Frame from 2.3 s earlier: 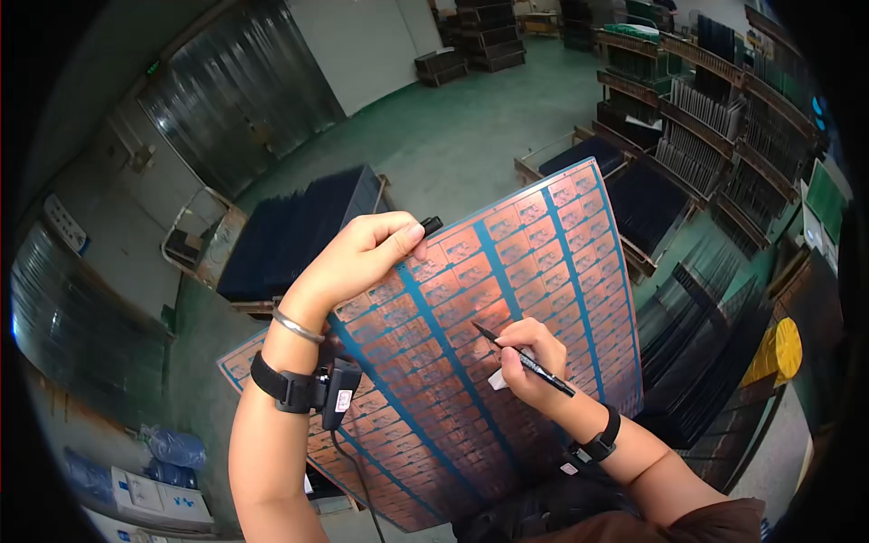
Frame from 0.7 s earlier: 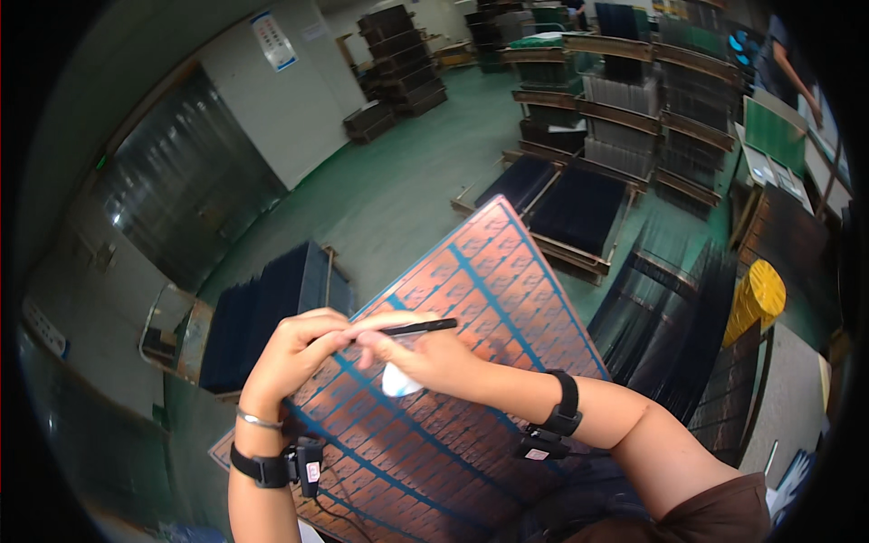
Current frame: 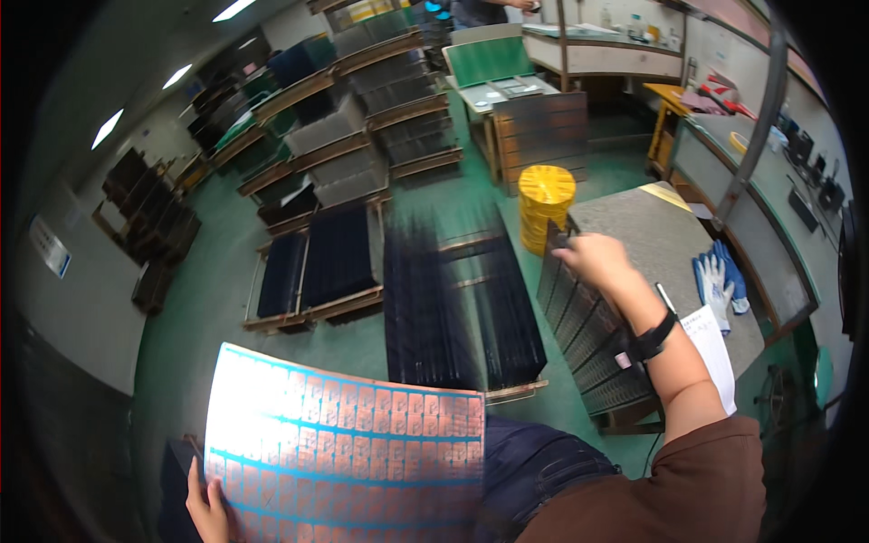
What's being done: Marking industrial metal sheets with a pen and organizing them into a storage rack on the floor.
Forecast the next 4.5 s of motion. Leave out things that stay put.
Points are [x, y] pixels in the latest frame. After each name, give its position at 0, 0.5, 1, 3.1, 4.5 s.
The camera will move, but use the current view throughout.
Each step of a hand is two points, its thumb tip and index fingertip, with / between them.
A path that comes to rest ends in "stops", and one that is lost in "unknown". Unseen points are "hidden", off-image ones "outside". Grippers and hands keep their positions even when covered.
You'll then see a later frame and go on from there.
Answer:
copper panel with blue grid: [346, 455] [349, 432] [308, 464] [296, 452] [273, 436]
black marker pen: [589, 355] [677, 282] [671, 296] stops
small white cloth: hidden hidden [519, 290] [405, 279] [452, 261]
left hand: [214, 482]/[200, 460] [206, 461]/[195, 442] [206, 462]/[194, 443] outside outside
right hand: [559, 255]/[577, 256] [679, 279]/[692, 268] [513, 272]/[493, 267] [383, 263]/[376, 269] [430, 238]/[419, 240]

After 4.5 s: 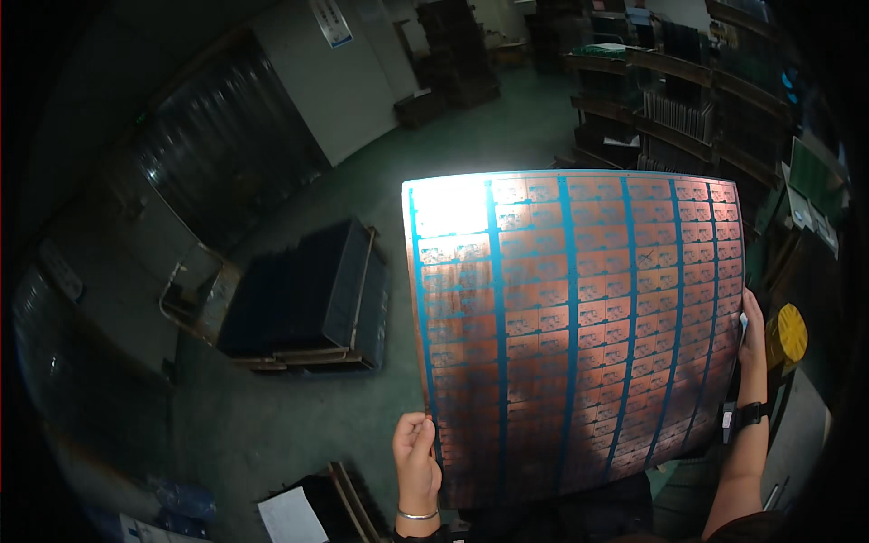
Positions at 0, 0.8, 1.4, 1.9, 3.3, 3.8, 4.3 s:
copper panel with blue grid: [584, 326] [573, 322] [578, 322] [577, 311] [574, 234] [615, 330] [551, 317]
small white cloth: [743, 323] [748, 324] [747, 323] [746, 323] [758, 276] [743, 327] [728, 363]
left hand: [426, 420]/[430, 420] [413, 422]/[417, 426] [399, 440]/[399, 436] [396, 444]/[398, 437] [376, 393]/[373, 387] [421, 351]/[424, 320] [411, 356]/[411, 328]
right hand: [747, 293]/[737, 285] [752, 291]/[742, 285] [751, 286]/[739, 284] [749, 288]/[738, 285] [760, 248]/[753, 239] [750, 196]/[739, 188] [744, 342]/[734, 330]

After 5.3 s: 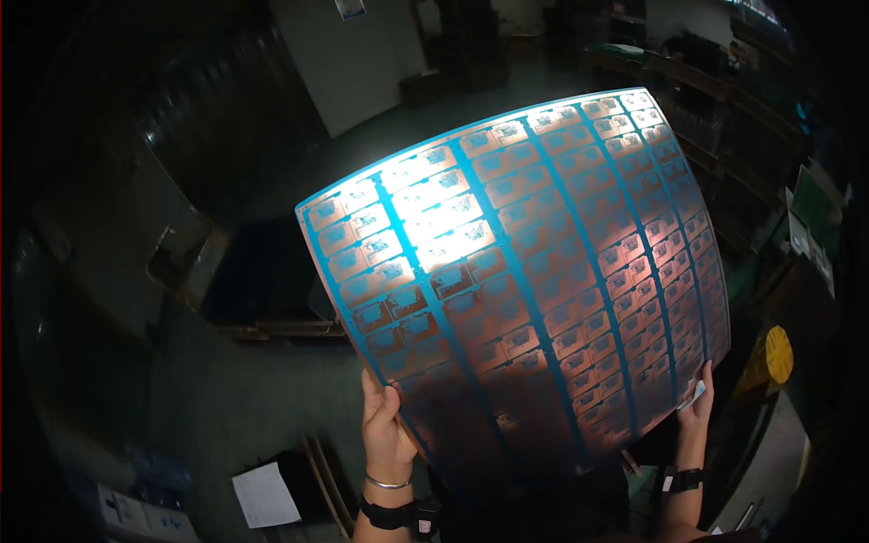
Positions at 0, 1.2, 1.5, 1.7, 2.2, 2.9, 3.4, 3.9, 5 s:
copper panel with blue grid: [536, 278] [534, 260] [536, 263] [536, 259] [541, 251] [543, 267] [557, 262] [539, 266] [815, 350]
small white cloth: [694, 394] [690, 394] [689, 398] [692, 381] [689, 356] [693, 382] [687, 396] [664, 414] hidden
left hand: [390, 385]/[377, 350] [370, 417]/[356, 384] [363, 415]/[350, 385] [345, 378]/[338, 346] [372, 413]/[391, 409] [351, 417]/[367, 417] [345, 417]/[360, 420] [352, 419]/[372, 432] [652, 378]/[655, 380]
right hand: [710, 360]/[695, 351] [707, 361]/[693, 353] [708, 365]/[698, 361] [712, 345]/[698, 334] [712, 317]/[691, 300] [703, 343]/[692, 341] [689, 365]/[677, 347] [659, 383]/[647, 368] unknown

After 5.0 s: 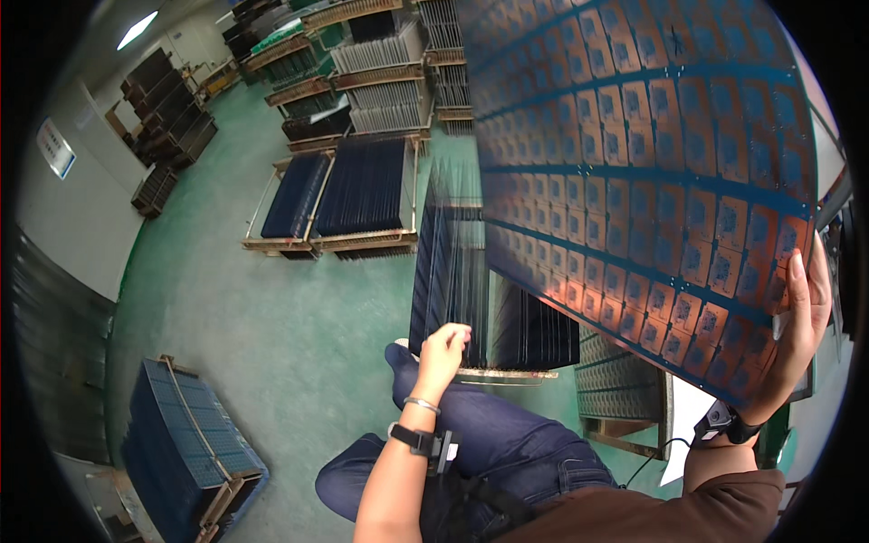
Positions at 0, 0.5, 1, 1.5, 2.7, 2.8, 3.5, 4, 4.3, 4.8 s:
copper panel with blue grid: [638, 183] [536, 247] [524, 256] [528, 258] [518, 247] [518, 247] hidden hidden hidden hidden
copper panel with blue grid: hidden hidden hidden hidden [493, 254] [492, 258] [612, 221] [452, 273] [418, 293] [429, 295]
small white cloth: [779, 324] hidden hidden hidden hidden [497, 314] [799, 274] [654, 308] [619, 311] [614, 312]
left hand: [463, 333]/[469, 329] [486, 320]/[491, 306] unknown
right hand: [793, 259]/[797, 218] [582, 268]/[588, 246] [549, 280]/[553, 260] [553, 287]/[563, 252] [491, 290]/[501, 275] [492, 292]/[502, 287] [790, 247]/[794, 212] [635, 269]/[629, 283] [603, 263]/[586, 276] [593, 264]/[569, 269]

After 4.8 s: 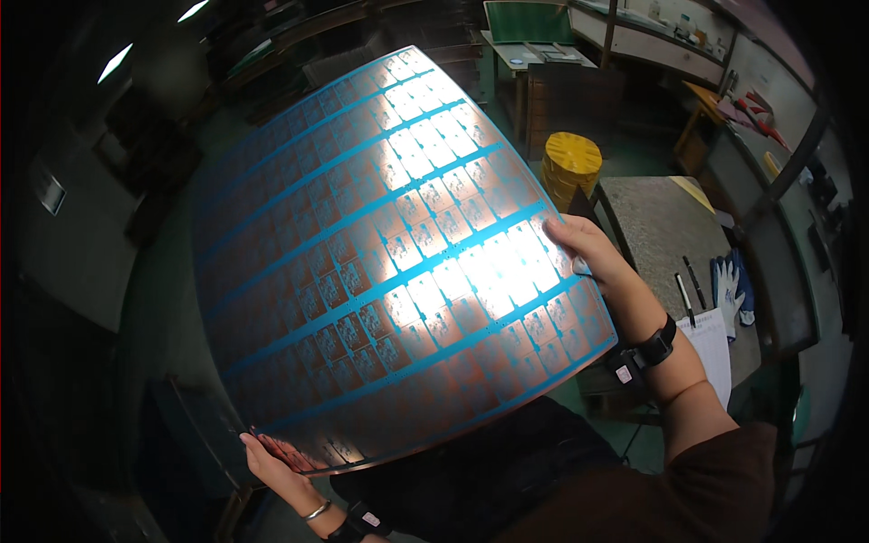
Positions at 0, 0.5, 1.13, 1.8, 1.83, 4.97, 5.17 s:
copper panel with blue grid: [394, 265] [399, 272] [343, 236] [344, 240] [349, 241] [441, 347] [422, 355]
black marker pen: [694, 282] [694, 282] [694, 282] [694, 282] [694, 282] [562, 265] [368, 413]
small white cloth: [581, 266] [578, 269] [552, 271] [566, 252] [567, 255] [597, 284] [420, 428]
left hand: [239, 432]/[266, 446] [238, 433]/[266, 449] [222, 465]/[218, 426] [330, 463]/[309, 446] [330, 463]/[309, 445] [367, 448]/[362, 436] [406, 441]/[398, 422]
right hand: [552, 220]/[530, 230] [547, 227]/[525, 231] [534, 229]/[514, 234] [568, 211]/[558, 212] [571, 215]/[561, 217] [586, 261]/[587, 262] [403, 411]/[405, 409]

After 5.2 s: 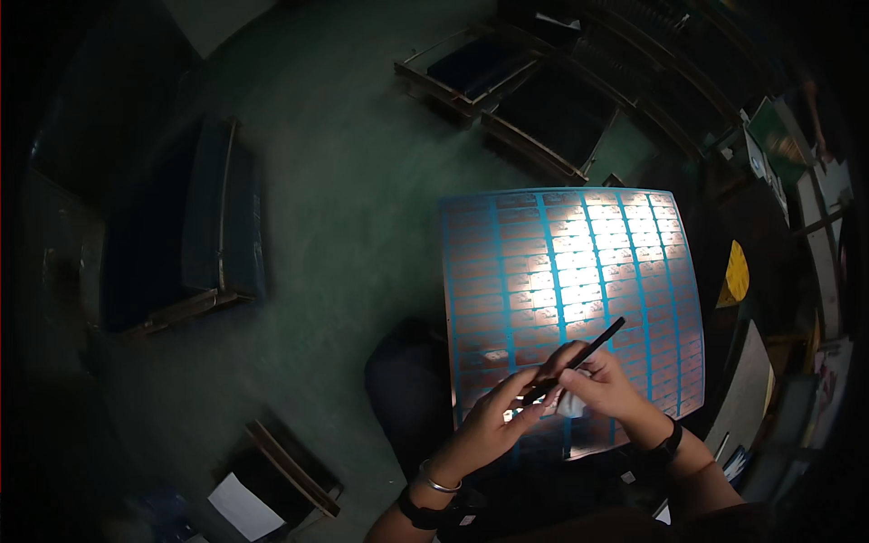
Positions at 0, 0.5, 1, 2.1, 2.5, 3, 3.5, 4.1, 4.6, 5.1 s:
black marker pen: [576, 360] [553, 254] [507, 296] [506, 267] [505, 269] [503, 270] [503, 266] [502, 263] stops
black pen cap: [534, 395] [409, 311] [444, 291] stops
small white cloth: [570, 403] [566, 298] [492, 317] [491, 297] [488, 298] stops
left hand: [533, 401]/[536, 372] [427, 308]/[440, 314] [452, 294]/[460, 286] stops
right hand: [572, 373]/[567, 370] [553, 253]/[539, 267] [486, 310]/[491, 304] [486, 279]/[494, 278] [483, 283]/[492, 280] [483, 285]/[490, 283] [483, 279]/[489, 279] stops

